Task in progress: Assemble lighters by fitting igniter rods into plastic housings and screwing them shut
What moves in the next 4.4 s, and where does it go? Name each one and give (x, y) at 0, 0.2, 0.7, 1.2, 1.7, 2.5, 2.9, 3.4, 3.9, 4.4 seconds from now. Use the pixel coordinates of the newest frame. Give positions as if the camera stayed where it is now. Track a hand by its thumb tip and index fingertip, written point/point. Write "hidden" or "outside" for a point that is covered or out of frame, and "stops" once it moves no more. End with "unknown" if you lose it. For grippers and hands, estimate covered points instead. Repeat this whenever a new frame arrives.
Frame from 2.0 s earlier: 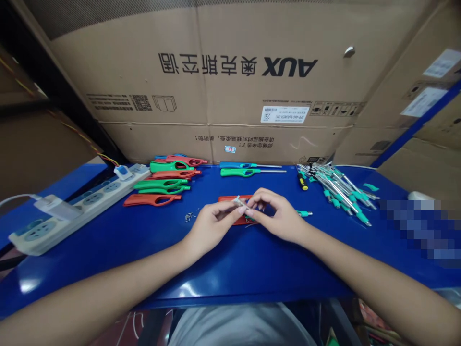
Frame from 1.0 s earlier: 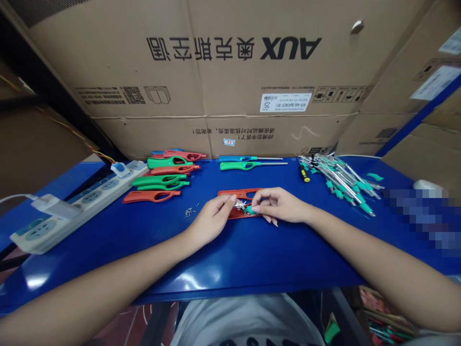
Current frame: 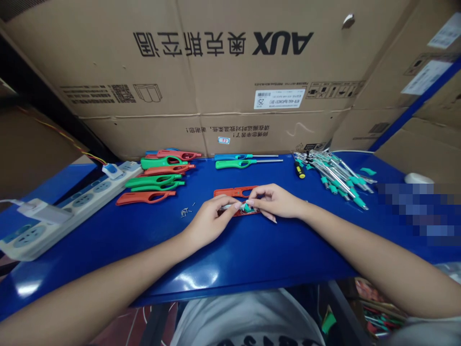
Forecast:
right hand: (246, 203)/(252, 208) (247, 206)/(251, 211) (250, 212)/(250, 211) (249, 207)/(251, 212) (250, 209)/(250, 210) (249, 208)/(249, 210) (248, 208)/(249, 210) (248, 209)/(249, 211) (248, 201)/(250, 206) (247, 202)/(249, 206)

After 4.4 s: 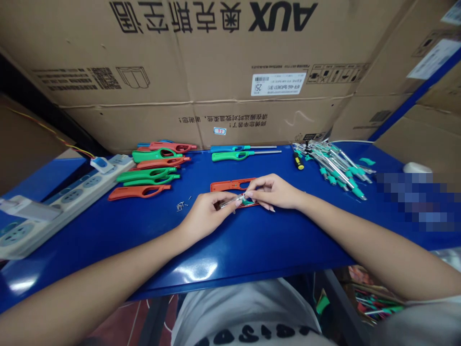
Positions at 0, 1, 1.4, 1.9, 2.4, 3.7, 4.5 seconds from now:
left hand: (241, 202)/(243, 203) (242, 202)/(245, 202) (242, 203)/(246, 203) (242, 202)/(245, 200) (242, 201)/(246, 199) (238, 199)/(237, 197) (232, 205)/(233, 204)
right hand: (244, 195)/(246, 199) (243, 194)/(247, 199) (244, 195)/(248, 200) (244, 192)/(249, 198) (243, 194)/(247, 197) (243, 186)/(245, 192) (247, 182)/(246, 186)

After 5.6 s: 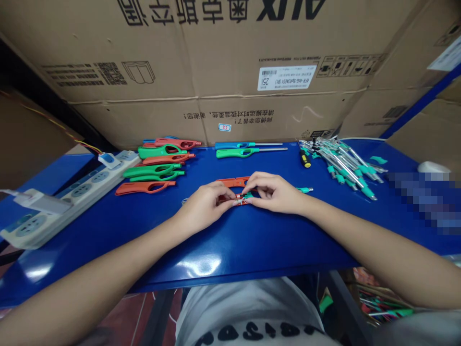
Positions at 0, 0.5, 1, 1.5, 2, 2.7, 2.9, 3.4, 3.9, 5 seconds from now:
left hand: (238, 202)/(237, 202) (237, 201)/(237, 201) (237, 202)/(235, 202) (233, 203)/(233, 204) stops
right hand: (249, 201)/(245, 196) (246, 203)/(243, 201) (246, 204)/(242, 202) (249, 205)/(243, 203) (251, 206)/(241, 204) (252, 206)/(242, 205) (252, 207)/(243, 206) (252, 207)/(241, 204) (252, 204)/(242, 204) (254, 199)/(241, 195)

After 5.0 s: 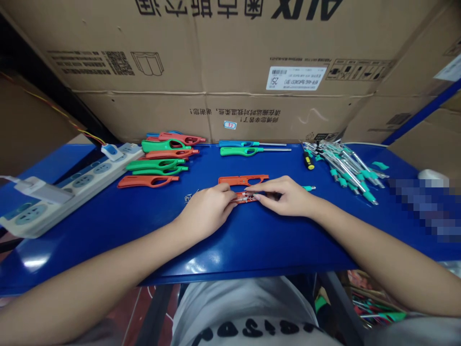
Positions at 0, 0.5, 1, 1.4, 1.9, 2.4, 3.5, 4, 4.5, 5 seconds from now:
left hand: (233, 202)/(238, 201) (236, 203)/(242, 200) (236, 202)/(242, 200) (235, 201)/(242, 197) (236, 205)/(239, 202) (237, 203)/(238, 200) (228, 189)/(227, 176) (234, 195)/(234, 187) stops
right hand: (258, 198)/(245, 193) (258, 200)/(244, 195) (257, 196)/(246, 192) (269, 181)/(260, 180) (264, 186)/(259, 186) (264, 183)/(263, 183) (265, 197)/(265, 188) (268, 198)/(263, 200) (271, 197)/(263, 199) (267, 197)/(266, 202)

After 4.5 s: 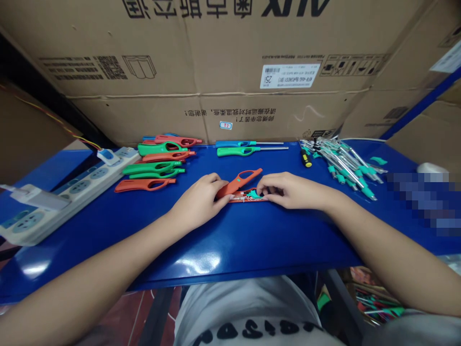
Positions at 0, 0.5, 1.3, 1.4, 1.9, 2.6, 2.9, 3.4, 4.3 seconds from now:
red lighter housing cover half: (236, 184) (235, 183) (235, 183) (236, 183) (244, 190) (246, 194) stops
left hand: (232, 196)/(232, 188) (232, 195)/(233, 188) (232, 195)/(233, 188) (233, 194)/(232, 186) (232, 198)/(237, 187) (231, 202)/(237, 193) stops
right hand: (268, 197)/(260, 199) (264, 197)/(263, 201) (263, 198)/(263, 201) (264, 193)/(260, 193) (270, 192)/(273, 189) (271, 202)/(278, 199) stops

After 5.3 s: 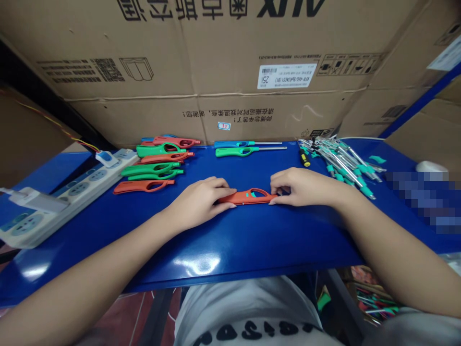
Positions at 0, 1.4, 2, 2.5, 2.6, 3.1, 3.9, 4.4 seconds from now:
red lighter housing with igniter rod: (248, 200) (246, 196) (245, 194) (245, 196) (245, 195) stops
right hand: (271, 203)/(278, 200) (267, 199)/(274, 196) (264, 198)/(269, 197) (259, 198)/(260, 197) (260, 195)/(260, 195) (259, 197)/(247, 186) (263, 188)/(253, 184) (253, 194)/(251, 188)

